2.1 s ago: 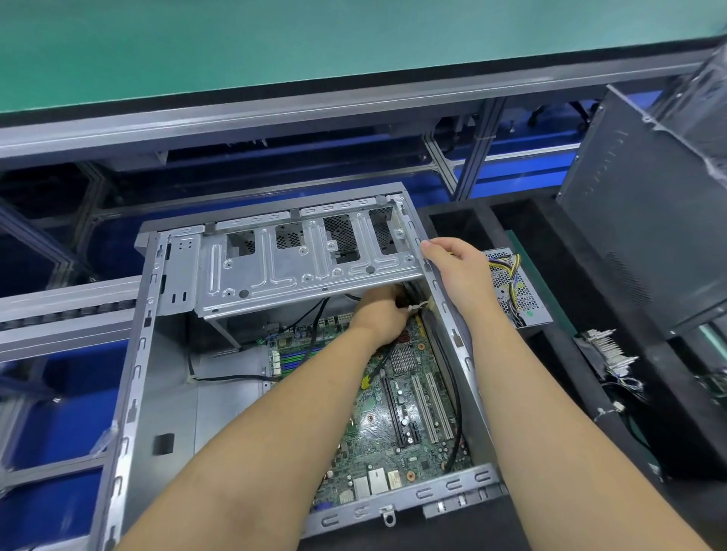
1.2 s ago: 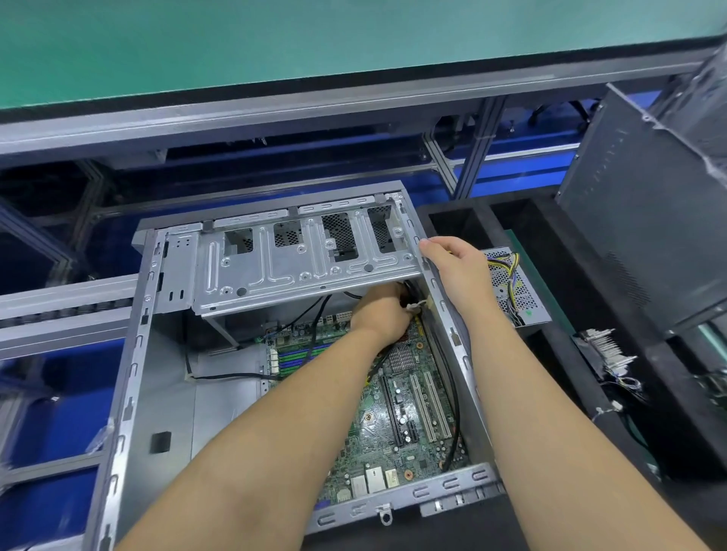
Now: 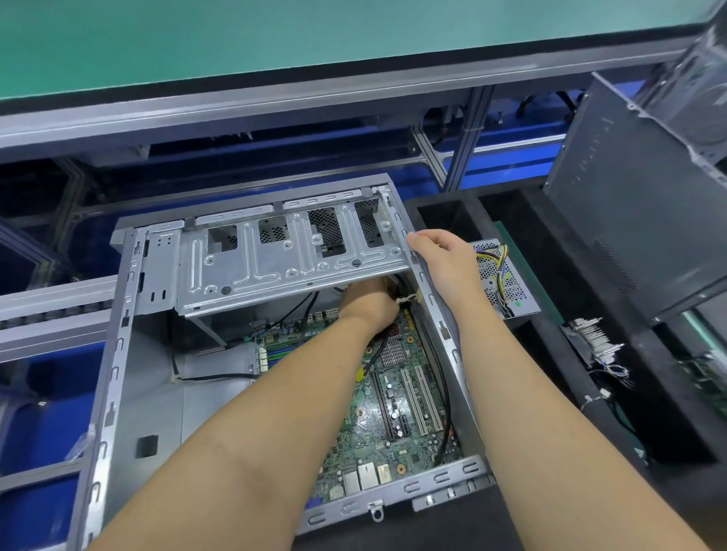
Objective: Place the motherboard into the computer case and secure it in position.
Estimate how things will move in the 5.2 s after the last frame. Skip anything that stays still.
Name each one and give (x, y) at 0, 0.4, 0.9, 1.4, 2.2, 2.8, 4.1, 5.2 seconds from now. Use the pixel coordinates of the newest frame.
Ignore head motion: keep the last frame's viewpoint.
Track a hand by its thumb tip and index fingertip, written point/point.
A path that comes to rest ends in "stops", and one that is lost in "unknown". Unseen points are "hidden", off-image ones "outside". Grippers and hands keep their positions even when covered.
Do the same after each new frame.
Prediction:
black cable with yellow connector: (376, 351) (379, 344) (374, 300) (392, 286) (375, 303) (395, 297) (401, 287) (396, 285)
left hand: (385, 306)/(391, 299) (381, 304)/(381, 301) (383, 362)/(368, 355) (397, 327)/(394, 326) (378, 340)/(378, 334) (398, 316)/(391, 314) (399, 297)/(394, 301) (400, 301)/(396, 306)
right hand: (411, 236)/(409, 239) (412, 234)/(414, 244) (421, 241)/(416, 242) (424, 240)/(415, 240) stops

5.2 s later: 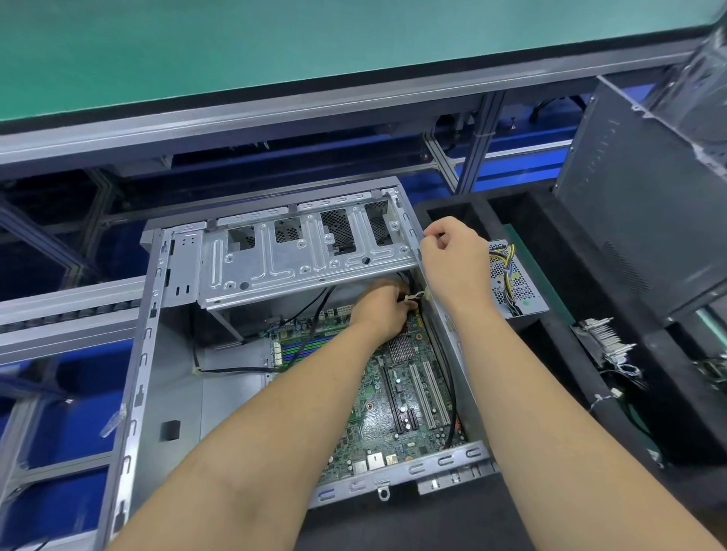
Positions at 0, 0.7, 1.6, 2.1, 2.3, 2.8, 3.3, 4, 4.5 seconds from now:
long black sleeved cable: (451, 382) (451, 382) (451, 382) (451, 382) (451, 382) (451, 382) (443, 381) (427, 384) (411, 386)
left hand: (409, 299)/(405, 305) (420, 305)/(406, 301) (418, 306)/(405, 305) (420, 307)/(401, 294) (417, 311)/(399, 300) (432, 410)/(422, 410) (453, 416)/(437, 419) (444, 364)/(437, 381) (408, 344)/(422, 350)
right hand: (434, 238)/(422, 241) (434, 240)/(423, 242) (437, 241)/(424, 243) (437, 241)/(424, 242) (437, 241)/(424, 242) (439, 241)/(426, 245) (438, 242)/(426, 248) (441, 242)/(428, 250) (382, 285)/(380, 280)

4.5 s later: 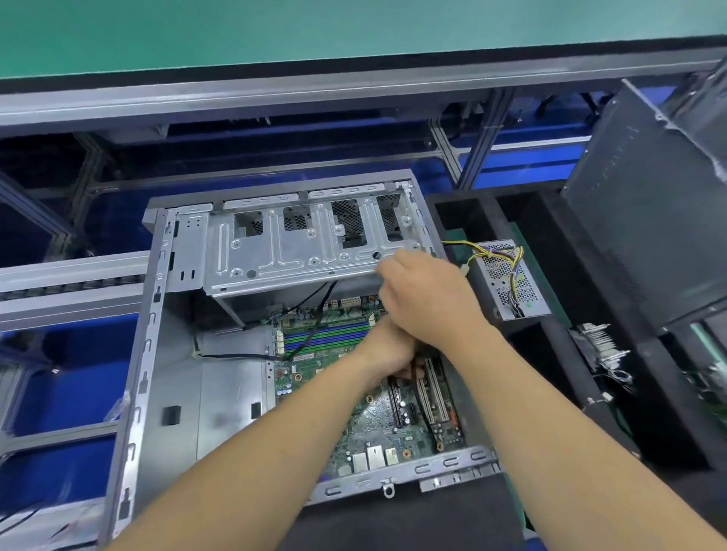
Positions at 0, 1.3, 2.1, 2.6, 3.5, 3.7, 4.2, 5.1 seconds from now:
long black sleeved cable: (415, 383) (402, 393) (423, 386) hidden hidden hidden hidden (424, 337)
black front-panel cable with white tie: (285, 358) (285, 358) (285, 358) (278, 350) (271, 358) (283, 342) (244, 328) (263, 314)
left hand: (411, 339)/(424, 346) (386, 373)/(397, 374) (381, 353)/(382, 366) (307, 325)/(300, 320) (287, 369)/(276, 375) (322, 337)/(318, 361) (242, 314)/(251, 315) (256, 312)/(263, 324)
right hand: (392, 281)/(390, 275) (377, 331)/(376, 325) (420, 323)/(410, 313) (373, 330)/(369, 330) (359, 345)/(356, 360) (345, 347)/(331, 331) (330, 336)/(317, 315) (318, 307)/(304, 306)

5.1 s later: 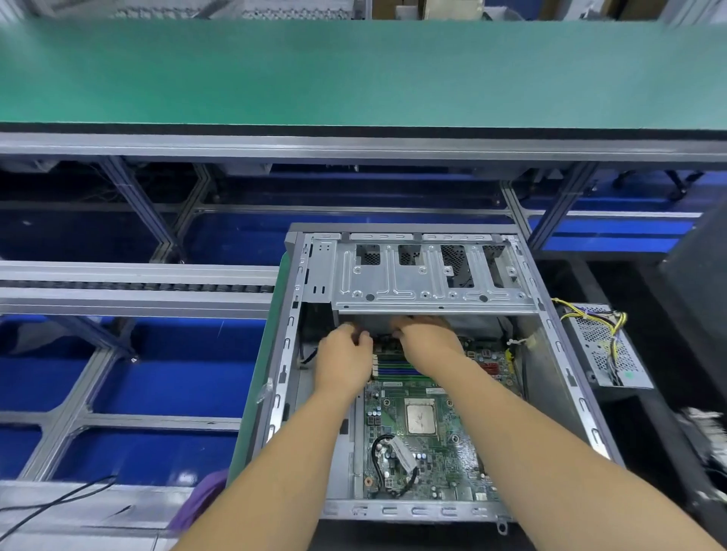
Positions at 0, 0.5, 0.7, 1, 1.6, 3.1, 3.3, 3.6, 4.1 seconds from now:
black front-panel cable with white tie: (373, 336) (383, 340) (378, 351) (378, 351) (380, 347) (359, 336) stops
left hand: (360, 333)/(365, 346) (382, 346)/(388, 346) (383, 344)/(381, 345) (384, 343)/(380, 347) (377, 339)/(378, 355) unknown
right hand: (409, 340)/(394, 337) (392, 347)/(386, 351) (382, 366)/(375, 361) (376, 360)/(373, 361) (378, 356)/(376, 354) (368, 339)/(371, 338) (367, 342)/(369, 341) (367, 341)/(372, 338) (368, 344)/(379, 341)

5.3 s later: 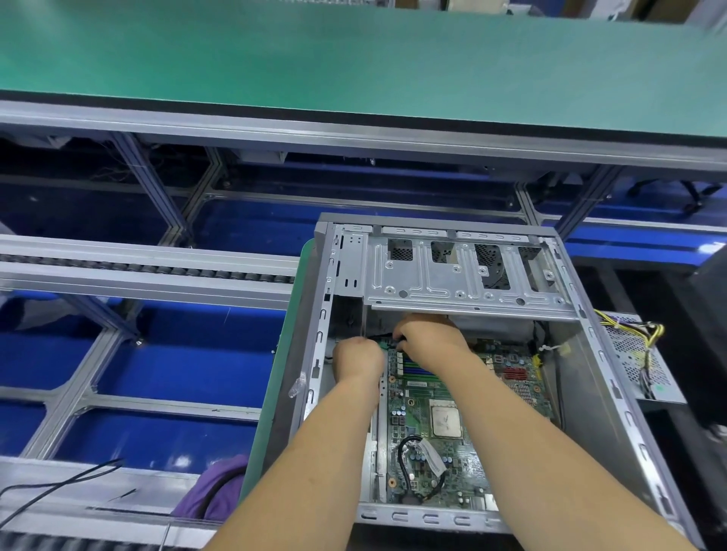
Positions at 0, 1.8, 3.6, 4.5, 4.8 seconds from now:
black front-panel cable with white tie: (384, 337) (384, 339) (413, 334) (426, 327) (439, 329)
left hand: (360, 360)/(362, 358) (369, 353)/(372, 354) (416, 359)/(409, 335) stops
right hand: (408, 343)/(402, 345) (414, 342)/(405, 348) (480, 300)/(478, 293) (468, 321)/(467, 334) (460, 332)/(468, 343)

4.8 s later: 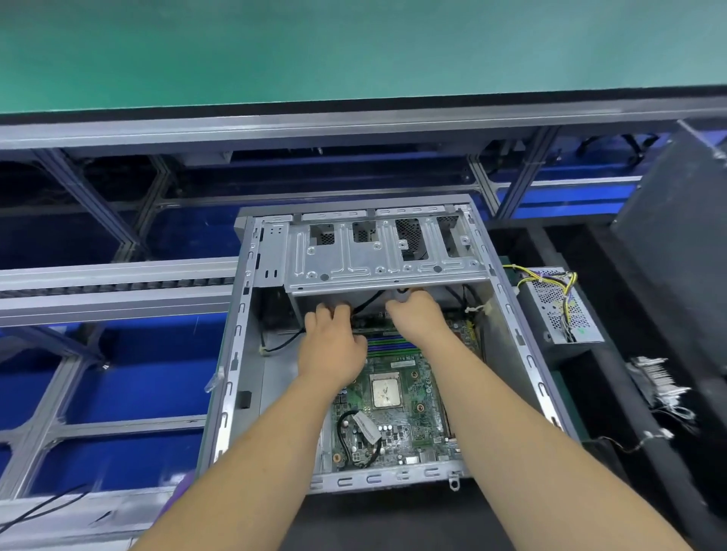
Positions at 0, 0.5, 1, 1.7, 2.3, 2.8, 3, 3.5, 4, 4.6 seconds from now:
long black sleeved cable: (481, 369) (481, 369) (475, 386) (484, 349) (484, 349) (484, 349) hidden hidden hidden hidden
black front-panel cable with white tie: (362, 306) (341, 314) stops
left hand: (353, 335)/(343, 314) (453, 364)/(447, 368) (480, 396)/(481, 392) (366, 342)/(364, 353) (363, 328)/(358, 343) (364, 328)/(353, 346) (369, 317)/(355, 342) (412, 341)/(413, 325) (410, 338)/(414, 333) (390, 389)/(382, 393)
right hand: (391, 307)/(398, 316) (456, 264)/(467, 286) (446, 264)/(450, 281) (379, 344)/(380, 355) (371, 429)/(381, 426) (373, 342)/(386, 370) (390, 330)/(408, 352) (436, 344)/(438, 311) (427, 349)/(423, 323) (436, 360)/(434, 362)

